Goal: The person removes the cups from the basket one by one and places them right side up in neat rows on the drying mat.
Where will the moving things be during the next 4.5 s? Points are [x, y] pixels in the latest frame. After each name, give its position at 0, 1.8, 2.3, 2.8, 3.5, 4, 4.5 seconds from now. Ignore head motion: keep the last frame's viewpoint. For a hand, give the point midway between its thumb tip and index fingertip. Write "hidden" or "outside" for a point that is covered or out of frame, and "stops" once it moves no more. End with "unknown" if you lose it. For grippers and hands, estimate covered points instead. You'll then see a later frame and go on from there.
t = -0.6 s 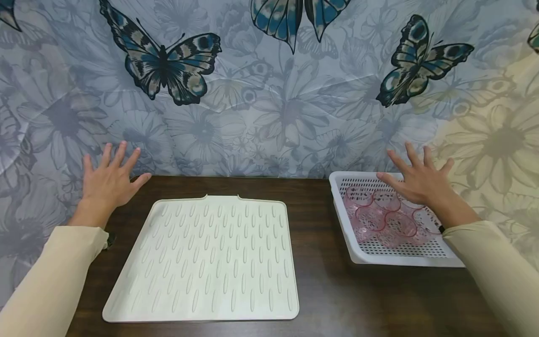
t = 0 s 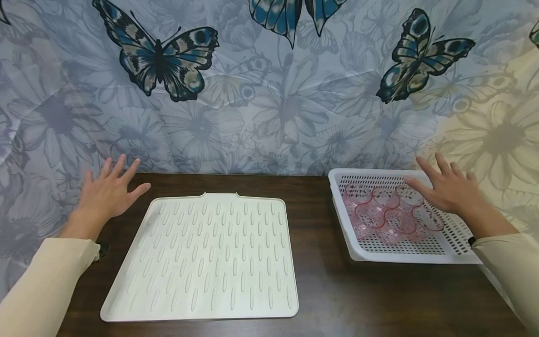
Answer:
white perforated plastic basket: [406, 216] hidden [406, 216] [402, 216] [380, 213] [370, 212] [361, 213]
left hand: [149, 171] [167, 235] [169, 238] stops

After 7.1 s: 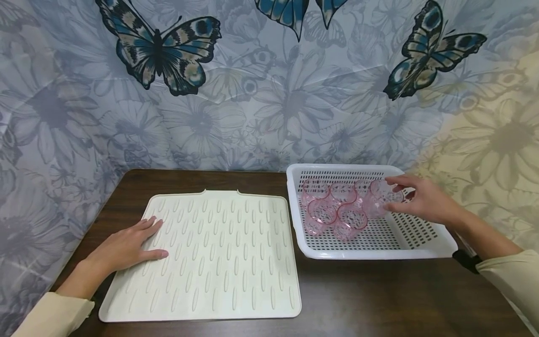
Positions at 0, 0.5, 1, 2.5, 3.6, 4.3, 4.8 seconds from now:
clear pink cup: [382, 198] [361, 189] [328, 197] [267, 268] stops
right hand: [392, 194] [371, 186] [337, 195] [272, 268] [341, 181] [373, 186] [371, 190]

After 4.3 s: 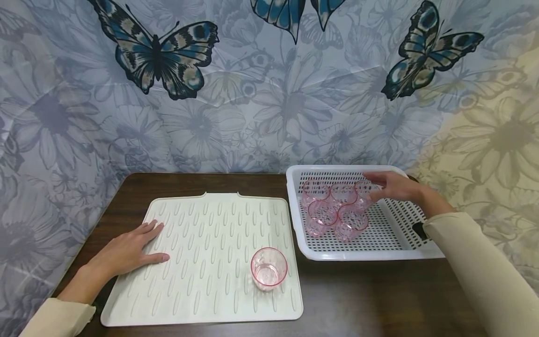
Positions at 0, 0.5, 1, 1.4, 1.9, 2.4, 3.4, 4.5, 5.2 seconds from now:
clear pink cup: [365, 197] [366, 196] [368, 185] [369, 169] [343, 165] [311, 173] [268, 204] [260, 219] [265, 218]
right hand: [373, 186] [371, 191] [378, 175] [378, 160] [351, 155] [316, 167] [269, 200] [262, 215] [277, 196]

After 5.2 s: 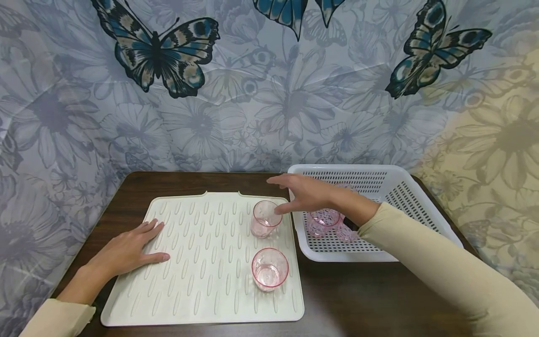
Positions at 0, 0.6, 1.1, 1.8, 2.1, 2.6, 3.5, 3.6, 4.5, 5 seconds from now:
clear pink cup: [349, 233] [349, 233] [349, 233] [349, 233] [353, 223] [350, 224] [350, 207] [349, 204] [295, 203] [245, 232]
right hand: [278, 196] [341, 194] [365, 207] [364, 221] [360, 224] [357, 224] [357, 205] [355, 202] [305, 199] [253, 231]

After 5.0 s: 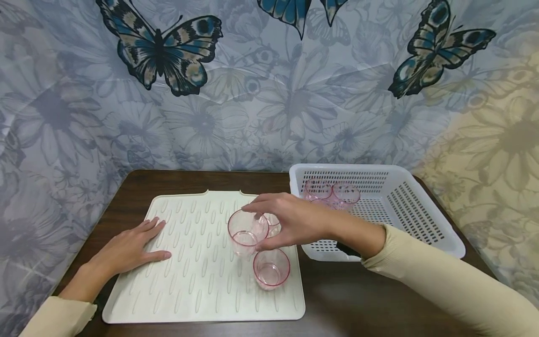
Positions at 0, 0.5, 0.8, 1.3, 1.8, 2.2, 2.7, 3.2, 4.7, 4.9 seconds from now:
clear pink cup: [248, 231] [228, 261] [221, 265] [220, 264] stops
right hand: [256, 230] [234, 259] [227, 263] [227, 263] [224, 265] [223, 262] [249, 228] [317, 185] [351, 193] [353, 189]

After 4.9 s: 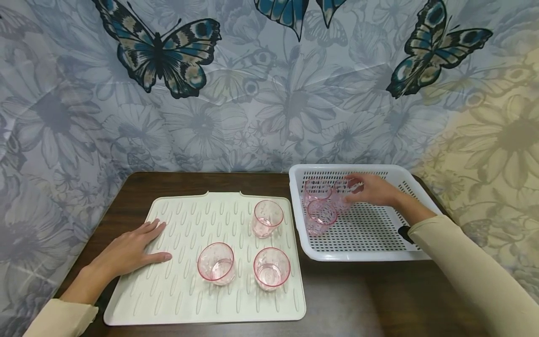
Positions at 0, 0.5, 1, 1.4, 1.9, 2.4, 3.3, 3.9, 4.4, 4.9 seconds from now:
clear pink cup: [348, 193] [345, 179] [338, 173] [317, 169] [275, 173] [243, 191] [222, 214] stops
right hand: [352, 189] [353, 170] [345, 162] [322, 160] [279, 164] [242, 189] [223, 208] [222, 211] [244, 193] [300, 191]

